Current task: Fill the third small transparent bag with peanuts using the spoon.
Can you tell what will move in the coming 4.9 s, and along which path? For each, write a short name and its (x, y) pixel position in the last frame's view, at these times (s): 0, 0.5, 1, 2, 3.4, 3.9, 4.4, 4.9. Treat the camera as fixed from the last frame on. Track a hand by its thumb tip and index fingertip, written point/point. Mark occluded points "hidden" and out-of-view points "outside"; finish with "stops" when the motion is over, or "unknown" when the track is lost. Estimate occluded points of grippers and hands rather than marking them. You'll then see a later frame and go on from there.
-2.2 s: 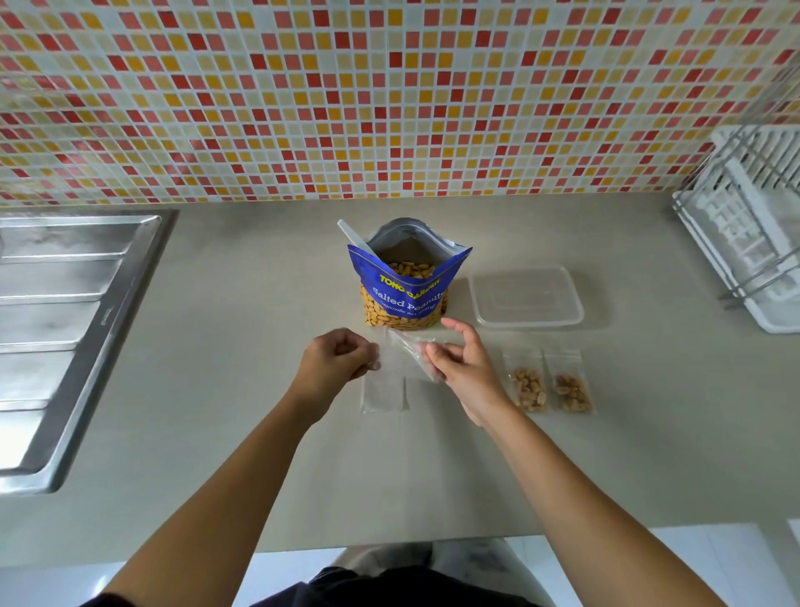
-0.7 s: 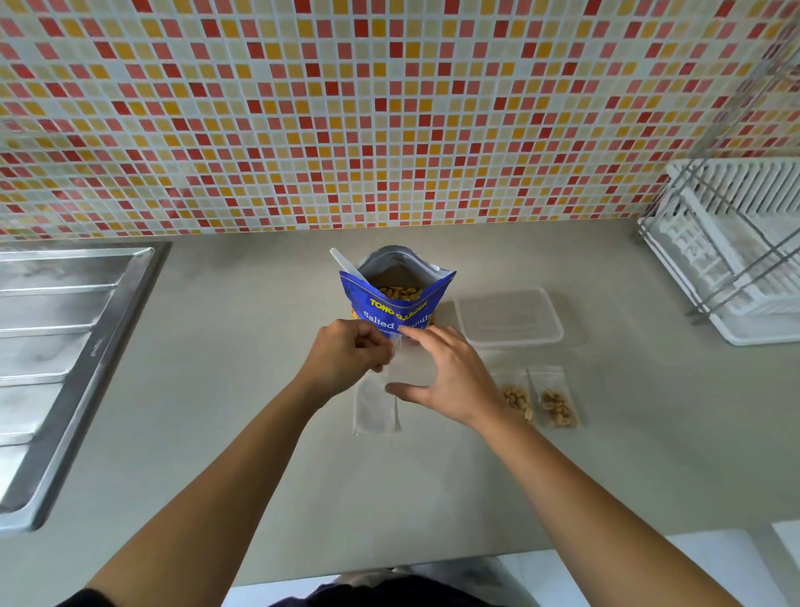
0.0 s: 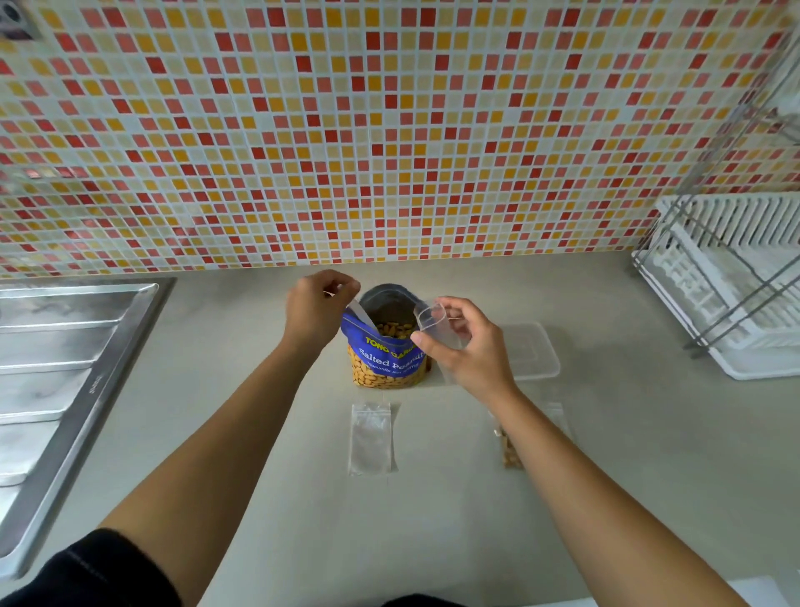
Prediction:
white plastic spoon: (359, 310) (368, 311) (378, 326) (359, 303) (387, 316) (380, 308) (353, 302) (348, 267)
small transparent zip bag: (439, 333) (438, 328) (438, 331) (442, 312) (438, 332) (440, 333) (435, 316) (412, 305)
left hand: (356, 282)/(354, 281) (363, 281)/(361, 286) (370, 288)/(363, 306) (321, 273)/(337, 287) (379, 288)/(375, 298) (360, 275)/(370, 293) (315, 267)/(331, 283) (317, 221)/(334, 243)
right hand: (413, 336)/(432, 305) (419, 318)/(430, 299) (420, 320)/(430, 303) (416, 321)/(433, 286) (412, 313)/(426, 298) (418, 314)/(429, 300) (411, 321)/(426, 292) (382, 318)/(398, 288)

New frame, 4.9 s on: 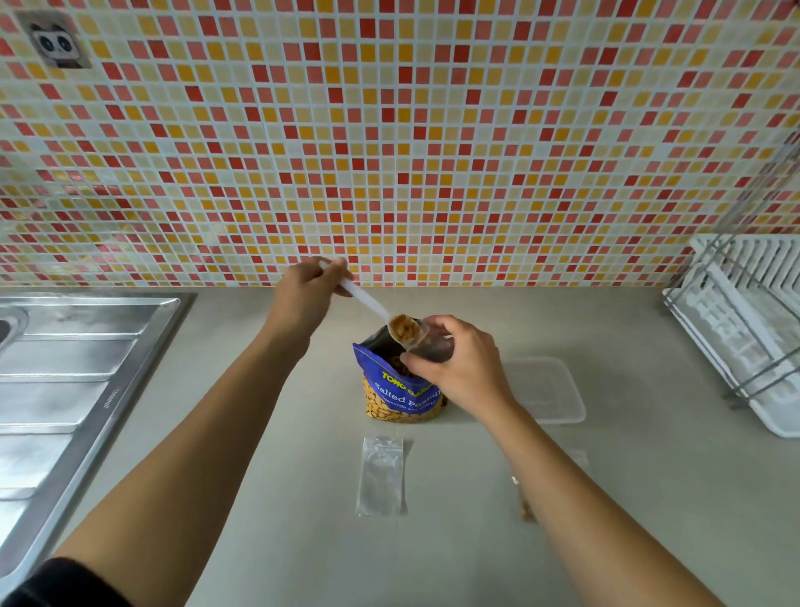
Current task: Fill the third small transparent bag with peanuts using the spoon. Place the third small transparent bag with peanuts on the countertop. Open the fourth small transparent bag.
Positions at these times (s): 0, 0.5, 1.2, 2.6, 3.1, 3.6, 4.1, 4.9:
white plastic spoon: (369, 302) (356, 267) (362, 338) stops
small transparent zip bag: (432, 343) (437, 359) (475, 359) (485, 489) stops
small transparent zip bag: (381, 476) (381, 476) (381, 476) (381, 476) (381, 476) (382, 477) (381, 472) (410, 386)
left hand: (340, 254)/(356, 276) (328, 227)/(341, 246) (462, 372)/(453, 353) (468, 482)/(447, 476) (369, 465)/(370, 439) (372, 457)/(370, 436) (372, 467)/(366, 454) (368, 369)/(385, 372)
right hand: (401, 356)/(419, 324) (418, 335)/(441, 323) (459, 318)/(481, 327) (497, 454)/(501, 442) (402, 460)/(401, 431) (400, 467)/(396, 457) (391, 470)/(397, 438) (431, 381)/(455, 352)

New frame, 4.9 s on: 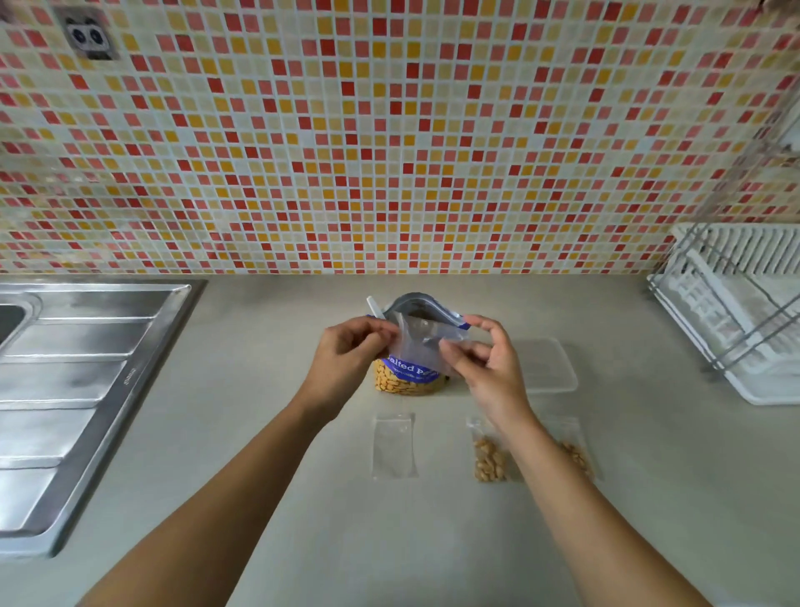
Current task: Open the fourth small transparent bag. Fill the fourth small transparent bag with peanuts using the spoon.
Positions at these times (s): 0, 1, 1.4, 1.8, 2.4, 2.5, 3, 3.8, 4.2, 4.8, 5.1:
white plastic spoon: (375, 308) hidden hidden hidden hidden hidden hidden (391, 319) (410, 303) (404, 317) (401, 324)
small transparent zip bag: (425, 342) (435, 285) (436, 284) (436, 285) (439, 287) (443, 287) (448, 302) (461, 289) (469, 302) (465, 332) (464, 332)
left hand: (386, 329)/(401, 331) (393, 279)/(399, 271) (391, 281)/(399, 273) (395, 281)/(400, 273) (397, 287)/(404, 276) (403, 288)/(407, 270) (422, 292)/(412, 255) (393, 295)/(388, 290) (415, 284)/(410, 289) (393, 291)/(391, 297) (386, 292)/(386, 299)
right hand: (441, 341)/(463, 316) (460, 287)/(480, 259) (455, 306)/(470, 262) (467, 289)/(477, 263) (489, 276)/(501, 257) (454, 291)/(468, 256) (422, 320)/(436, 261) (437, 301)/(453, 258) (441, 314)/(458, 275) (443, 331)/(454, 306) (444, 328)/(454, 306)

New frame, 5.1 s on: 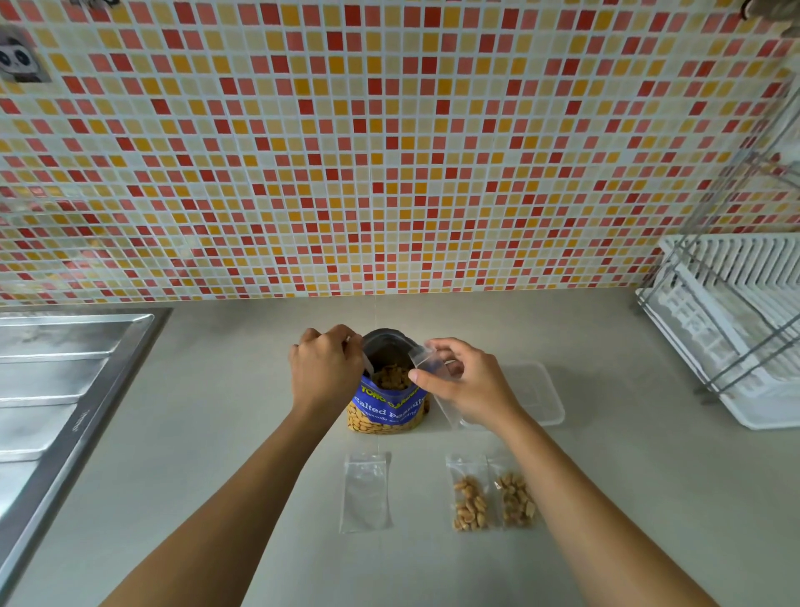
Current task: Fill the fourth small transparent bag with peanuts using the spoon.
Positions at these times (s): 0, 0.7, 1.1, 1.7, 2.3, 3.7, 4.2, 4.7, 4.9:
white plastic spoon: (368, 364) (375, 363) (353, 347) (339, 331) (357, 294) (376, 365) (376, 354) (345, 345) (335, 326)
small transparent zip bag: (434, 375) (436, 373) (445, 345) (423, 355) (396, 338) (428, 377) (431, 372) (440, 350) (425, 354)
left hand: (349, 331)/(350, 337) (342, 329)/(352, 336) (308, 317)/(321, 326) (291, 300)/(305, 309) (334, 242)/(339, 252) (351, 336)/(363, 347) (339, 320)/(351, 330) (298, 313)/(311, 322) (287, 293)/(299, 299)
right hand: (412, 371)/(425, 342) (414, 369)/(424, 342) (418, 350)/(432, 316) (401, 374)/(414, 326) (370, 347)/(390, 310) (404, 349)/(420, 334) (410, 346)/(422, 330) (409, 358)/(429, 323) (398, 369)/(416, 326)

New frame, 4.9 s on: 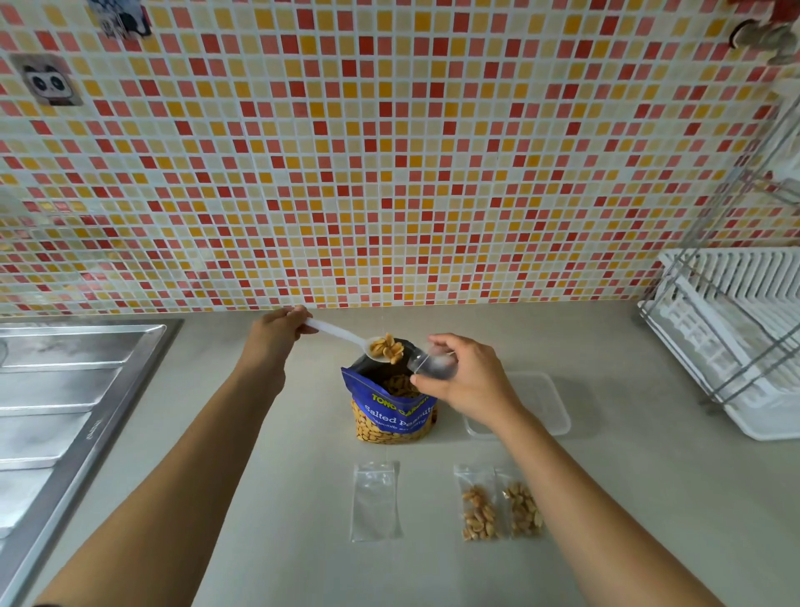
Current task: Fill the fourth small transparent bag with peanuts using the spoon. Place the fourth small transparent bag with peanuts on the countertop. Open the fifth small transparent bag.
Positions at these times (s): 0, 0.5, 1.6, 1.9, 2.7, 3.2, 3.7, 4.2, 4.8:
white plastic spoon: (348, 335) (377, 305) (352, 363) (352, 363) (352, 363) (352, 363) (352, 363) (352, 363) hidden
small transparent zip bag: (435, 363) (412, 351) (455, 386) (452, 433) (438, 500) stops
small transparent zip bag: (375, 501) (375, 501) (375, 501) (375, 501) (375, 501) (375, 501) (374, 500) (363, 409) (426, 387)
left hand: (302, 303)/(312, 310) (363, 257)/(361, 265) (437, 399)/(438, 384) (436, 445)/(438, 453) (431, 508)/(415, 487) (360, 479)/(358, 457) (362, 480)/(361, 469) (323, 391)/(348, 402) (383, 355)/(406, 356)
right hand: (409, 377)/(426, 336) (387, 358)/(404, 323) (431, 345)/(440, 343) (465, 403)/(467, 397) (446, 466)/(439, 464) (406, 466)/(399, 453) (389, 475)/(388, 469) (375, 423)/(386, 402) (434, 376)/(446, 348)

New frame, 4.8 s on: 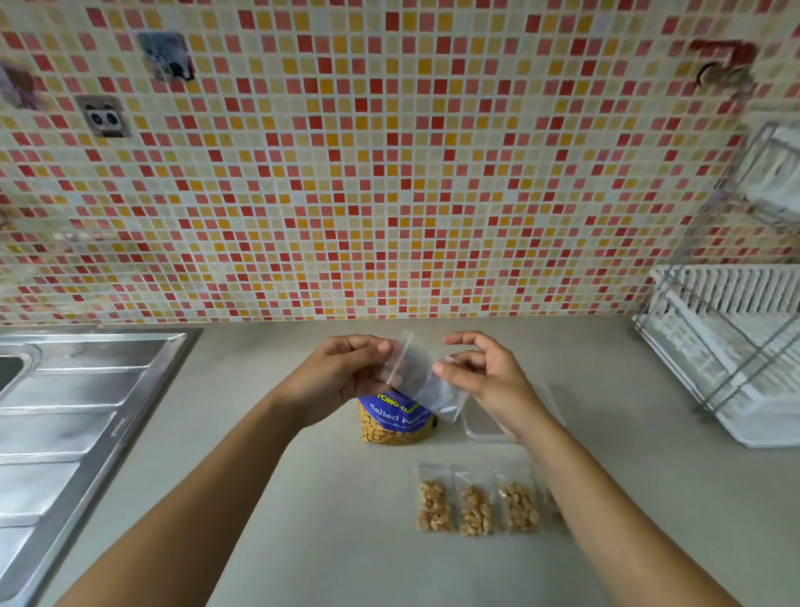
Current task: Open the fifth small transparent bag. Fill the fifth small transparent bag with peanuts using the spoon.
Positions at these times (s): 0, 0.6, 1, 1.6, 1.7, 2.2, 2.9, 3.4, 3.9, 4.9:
white plastic spoon: hidden hidden hidden hidden hidden hidden (406, 377) (395, 370) (392, 371) (354, 336)
small transparent zip bag: (425, 377) (442, 361) (419, 341) (421, 329) (423, 333) (424, 344) (439, 369) (443, 374) (448, 374) (437, 355)
left hand: (387, 348)/(407, 350) (402, 351)/(415, 346) (380, 336)/(390, 329) (384, 321)/(392, 322) (392, 328)/(400, 328) (399, 332)/(406, 335) (404, 354)/(401, 354) (381, 343)/(384, 356) (367, 342)/(375, 353) (313, 309)/(314, 311)
right hand: (432, 369)/(443, 344) (443, 353)/(454, 329) (445, 341)/(453, 314) (433, 334)/(448, 301) (408, 360)/(425, 305) (401, 360)/(413, 319) (416, 356)/(432, 335) (424, 360)/(437, 350) (432, 361)/(438, 353) (415, 369)/(431, 341)

